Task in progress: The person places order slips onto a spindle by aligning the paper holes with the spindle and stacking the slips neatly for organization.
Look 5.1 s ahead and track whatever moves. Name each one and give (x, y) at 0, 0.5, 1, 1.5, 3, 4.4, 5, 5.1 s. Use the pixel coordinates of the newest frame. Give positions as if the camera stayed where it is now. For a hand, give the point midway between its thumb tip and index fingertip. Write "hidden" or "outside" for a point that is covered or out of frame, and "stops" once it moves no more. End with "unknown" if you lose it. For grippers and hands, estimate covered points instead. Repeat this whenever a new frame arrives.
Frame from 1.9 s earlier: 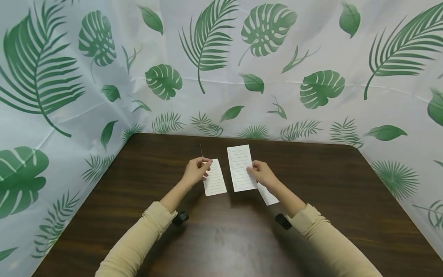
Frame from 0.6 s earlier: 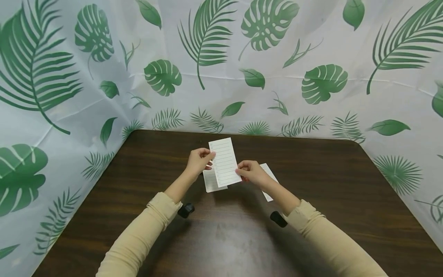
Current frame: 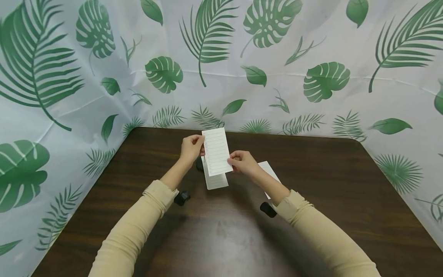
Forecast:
white lined order slip: (217, 152) (214, 145) (213, 147) (213, 148) (214, 170) stops
left hand: (213, 138) (211, 133) (209, 135) (210, 136) (211, 160) stops
right hand: (235, 161) (231, 154) (230, 155) (230, 156) (232, 177) (233, 180) (235, 177) (237, 177)

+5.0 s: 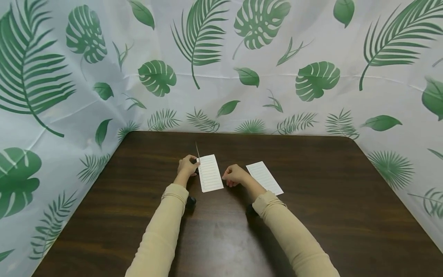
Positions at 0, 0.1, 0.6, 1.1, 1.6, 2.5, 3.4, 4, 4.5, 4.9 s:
white lined order slip: (264, 178) (264, 178) (264, 178) (264, 178) (264, 178) (263, 179) (259, 169) (260, 166) (257, 163) (251, 164)
right hand: (230, 178) (232, 177) (247, 171) (267, 170) (272, 175) (270, 173) (275, 163) (275, 168) (272, 165) (266, 164)

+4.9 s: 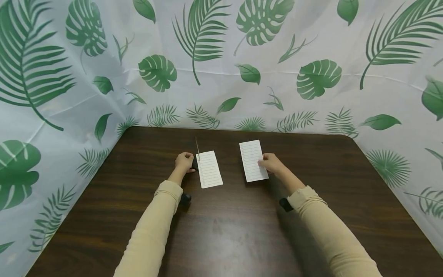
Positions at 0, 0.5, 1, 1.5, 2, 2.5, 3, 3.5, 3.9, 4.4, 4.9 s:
white lined order slip: (253, 161) (246, 163) (237, 161) (230, 163) (223, 158) (212, 145) (207, 143) (207, 145) (208, 145) (208, 144) (208, 150)
left hand: (201, 155) (202, 155) (220, 156) (228, 156) (220, 149) (209, 134) (202, 131) (202, 133) (203, 133) (204, 135) (205, 139)
right hand: (266, 162) (258, 163) (250, 162) (243, 163) (238, 161) (228, 149) (222, 146) (222, 148) (223, 147) (224, 148) (223, 154)

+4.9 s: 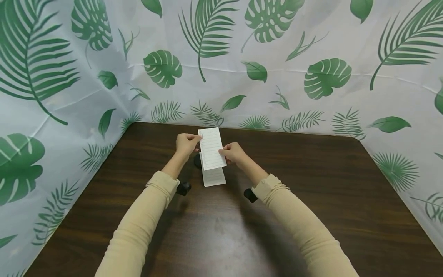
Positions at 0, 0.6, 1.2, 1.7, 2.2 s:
white lined order slip: (212, 148) (212, 161) (213, 167) stops
left hand: (209, 137) (209, 151) (209, 156) stops
right hand: (228, 153) (226, 163) (228, 170) (231, 171) (231, 172)

